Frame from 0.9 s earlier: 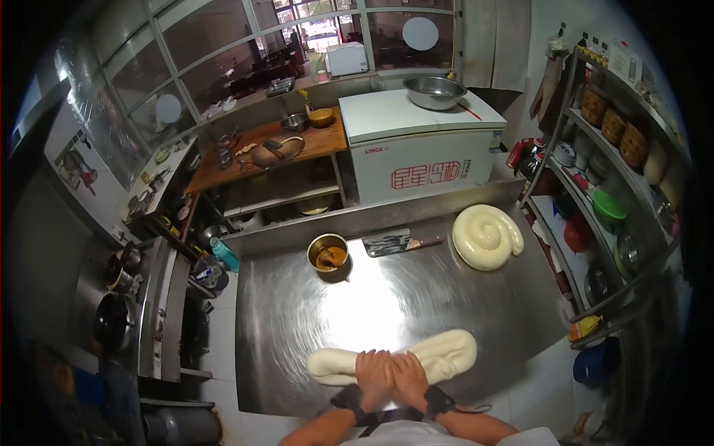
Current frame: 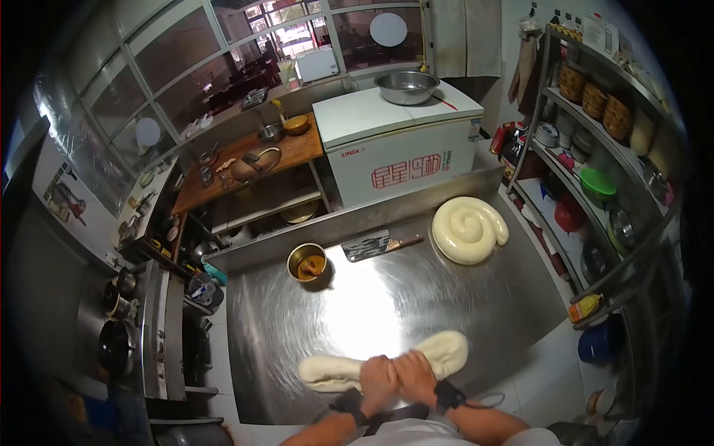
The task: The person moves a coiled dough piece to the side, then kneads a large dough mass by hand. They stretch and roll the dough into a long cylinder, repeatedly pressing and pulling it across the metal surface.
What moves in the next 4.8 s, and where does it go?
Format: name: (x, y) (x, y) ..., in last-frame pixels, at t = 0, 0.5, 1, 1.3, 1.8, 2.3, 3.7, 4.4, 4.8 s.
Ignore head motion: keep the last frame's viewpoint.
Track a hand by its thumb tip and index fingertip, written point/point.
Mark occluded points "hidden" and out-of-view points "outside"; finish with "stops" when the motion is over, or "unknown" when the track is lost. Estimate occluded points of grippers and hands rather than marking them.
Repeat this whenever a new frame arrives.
long dough mass: (385, 370) (384, 349) (391, 372) (389, 348) (388, 354) (389, 350) stops
left hand: (391, 362)/(386, 363) (388, 323)/(386, 328) (413, 366)/(408, 364) (406, 324)/(402, 327) (411, 331)/(403, 337) (420, 331)/(416, 326) (422, 310)/(415, 317) (435, 317)/(429, 325) (432, 310)/(426, 319)
right hand: (391, 376)/(394, 367) (388, 336)/(388, 327) (412, 373)/(414, 368) (406, 336)/(407, 330) (412, 353)/(420, 341) (414, 337)/(421, 329) (415, 324)/(423, 320) (430, 336)/(436, 331) (431, 325)/(437, 318)

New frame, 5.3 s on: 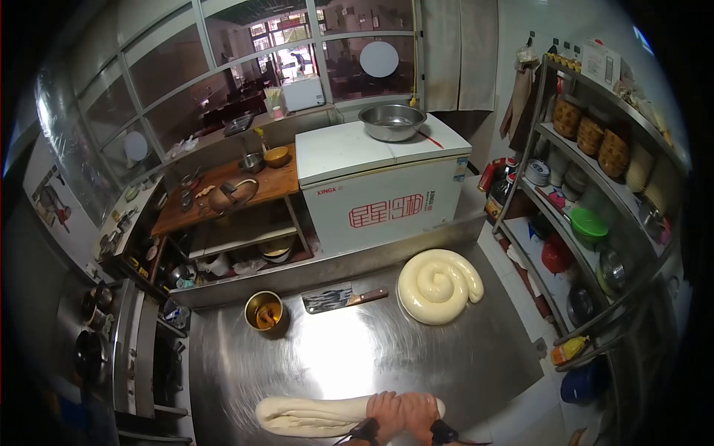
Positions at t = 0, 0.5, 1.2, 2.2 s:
left hand: (397, 413)/(398, 398) (402, 374)/(395, 378) (408, 376)/(400, 380) (416, 385)/(411, 386)
right hand: (396, 414)/(401, 405) (396, 384)/(401, 375) (412, 390)/(410, 376) (415, 392)/(414, 384)

